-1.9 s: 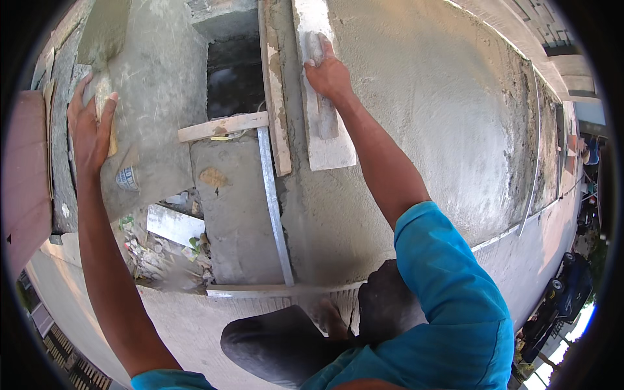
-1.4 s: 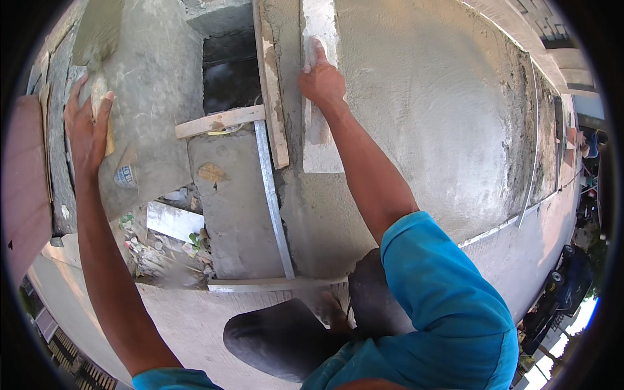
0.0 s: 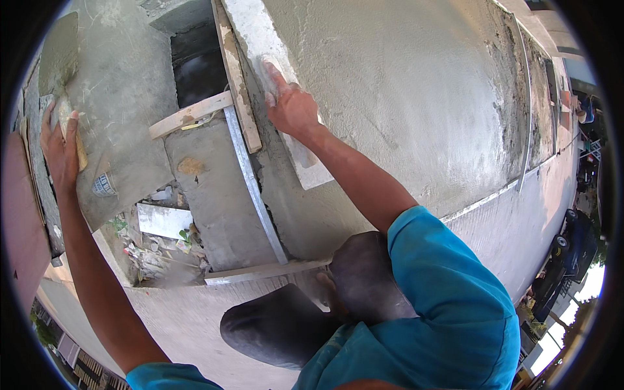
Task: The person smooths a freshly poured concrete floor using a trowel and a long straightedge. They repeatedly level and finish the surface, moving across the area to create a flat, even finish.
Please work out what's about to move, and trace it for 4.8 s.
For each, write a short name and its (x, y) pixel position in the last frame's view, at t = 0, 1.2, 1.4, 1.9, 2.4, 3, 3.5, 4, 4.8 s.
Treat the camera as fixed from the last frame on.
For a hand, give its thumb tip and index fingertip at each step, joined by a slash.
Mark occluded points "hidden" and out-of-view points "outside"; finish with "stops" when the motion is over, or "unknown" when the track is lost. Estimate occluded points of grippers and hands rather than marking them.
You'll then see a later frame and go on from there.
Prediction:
long white concrete float: (275, 78) (303, 69) (327, 47) (418, 42) (325, 32) (240, 65) (248, 29) (308, 35) (349, 30)
right hand: (271, 96)/(273, 62) (303, 96)/(299, 63) (329, 70)/(326, 40) (415, 36)/(428, 22) (318, 29)/(335, 14) (240, 72)/(251, 42) (236, 39)/(246, 7) (296, 37)/(309, 8) (347, 28)/(371, 15)

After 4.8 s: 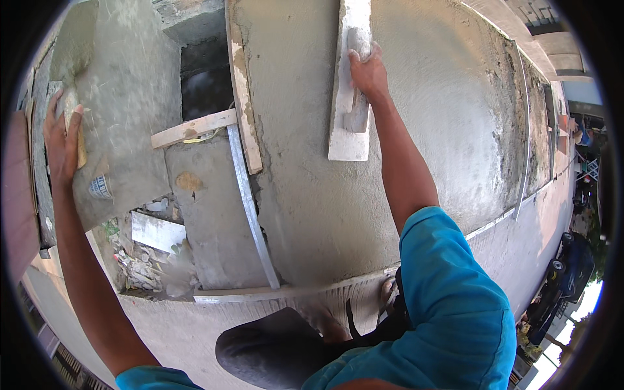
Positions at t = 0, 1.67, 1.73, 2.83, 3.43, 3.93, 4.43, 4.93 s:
long white concrete float: (354, 57) (361, 40) (370, 38) (395, 75) (322, 163) (320, 195) (346, 189) (427, 191)
wooden-handled steel trowel: (70, 84) (63, 98) (61, 96) (60, 95) hidden hidden (165, 236) (177, 246)
left hand: (77, 111)/(69, 104) (69, 119)/(66, 109) (67, 120)/(64, 110) (65, 115)/(54, 98) unknown
right hand: (352, 55)/(375, 42) (355, 48)/(364, 25) (366, 44)/(376, 22) (397, 77)/(405, 60) (319, 184)/(331, 150) (317, 217)/(333, 182) (338, 213)/(355, 182) (417, 198)/(434, 176)

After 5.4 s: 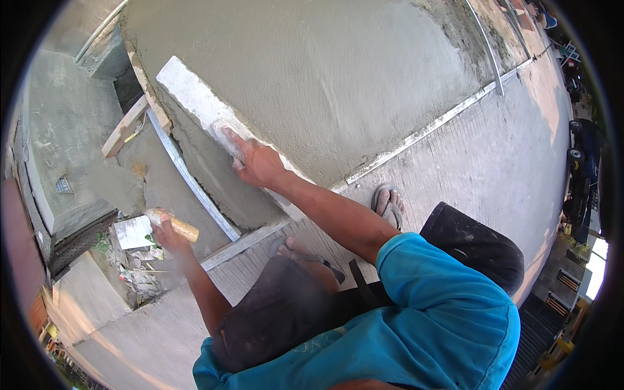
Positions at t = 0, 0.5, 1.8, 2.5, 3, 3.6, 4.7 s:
long white concrete float: (229, 135) (303, 84) (293, 83) (418, 48) (387, 26) (345, 49) outside
wooden-handled steel trowel: (144, 210) (147, 212) (151, 211) (154, 229) (161, 234) (165, 237) outside
left hand: (161, 215)/(158, 209) (160, 217)/(160, 212) (161, 221)/(161, 213) (170, 245)/(168, 239) (178, 244)/(175, 237) (185, 239)/(186, 227) (314, 6)/(308, 15)
right hand: (239, 163)/(231, 126) (309, 108)/(307, 74) (299, 108)/(297, 75) (416, 52)/(420, 34) (391, 56)/(399, 28) (325, 42)/(333, 11) (339, 7)/(329, 6)

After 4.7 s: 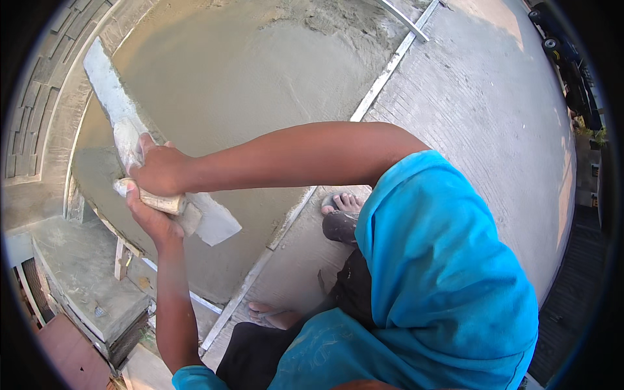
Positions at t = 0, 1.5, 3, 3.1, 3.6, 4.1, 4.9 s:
long white concrete float: (135, 142) outside (180, 321) (169, 308) (162, 259) (166, 203) (169, 243)
wooden-handled steel trowel: (117, 184) (290, 5) (161, 249) (156, 267) (172, 264) (175, 307) (217, 345)
left hand: (127, 189)/(142, 173) outside (209, 330)/(211, 326) (197, 320)/(202, 310) (201, 287)/(192, 272) (207, 316)/(196, 307) (224, 334)/(221, 334)
right hand: (139, 172)/(145, 155) (298, 12)/(303, 4) (182, 268)/(176, 243) (175, 284)/(169, 259) (185, 259)/(187, 248) (175, 218)/(171, 191) (177, 251)/(155, 234)

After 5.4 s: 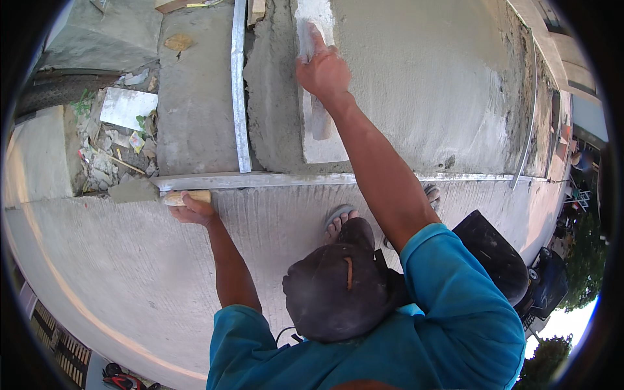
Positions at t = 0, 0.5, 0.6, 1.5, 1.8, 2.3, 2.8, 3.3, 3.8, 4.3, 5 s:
long white concrete float: (317, 49) (330, 52) (312, 50) (304, 42) (306, 32) (292, 34) (333, 24) (344, 56) (325, 65) (286, 68) (365, 68)
right hand: (302, 59)/(315, 26) (318, 58)/(338, 28) (299, 60)/(315, 27) (294, 56)/(309, 21) (295, 41)/(315, 13) (277, 52)/(292, 17) (318, 32)/(336, 6) (335, 62)/(354, 31) (315, 79)/(331, 46) (279, 79)/(294, 41) (352, 85)/(370, 54)

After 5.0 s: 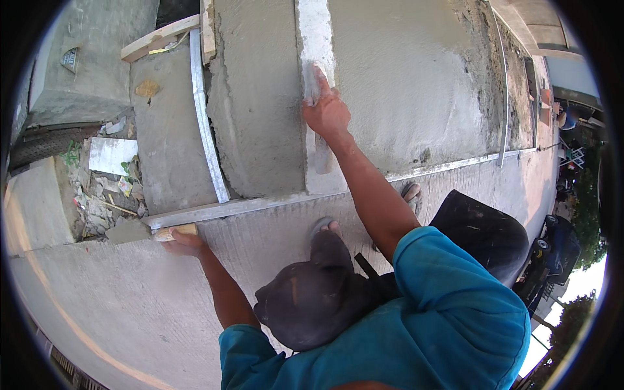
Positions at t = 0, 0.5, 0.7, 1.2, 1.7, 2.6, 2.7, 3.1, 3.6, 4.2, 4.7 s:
long white concrete float: (318, 83) (368, 82) (286, 59) (278, 42) (245, 36) (403, 50) (407, 52) (431, 68) (268, 96) (293, 87) (364, 85)
wooden-handled steel trowel: (152, 234) (151, 235) (152, 236) (153, 236) (153, 236) (147, 239) (145, 239) (147, 255) (160, 244) (155, 244) (151, 252)
left hand: (171, 228)/(164, 230) (170, 230)/(165, 233) (171, 230)/(163, 232) (174, 230)/(164, 231) (172, 231)/(164, 231) (161, 238)/(155, 239) (161, 239)/(156, 239) (163, 246)/(157, 249) (179, 236)/(171, 238) (171, 237)/(169, 241) (166, 242)/(162, 248)
right hand: (308, 102)/(320, 69) (357, 92)/(372, 63) (279, 76)/(290, 43) (264, 56)/(279, 27) (230, 53)/(242, 21) (394, 54)/(406, 37) (399, 55)/(410, 39) (431, 70)/(448, 51) (258, 106)/(278, 58) (278, 114)/(298, 75) (352, 103)/(370, 76)

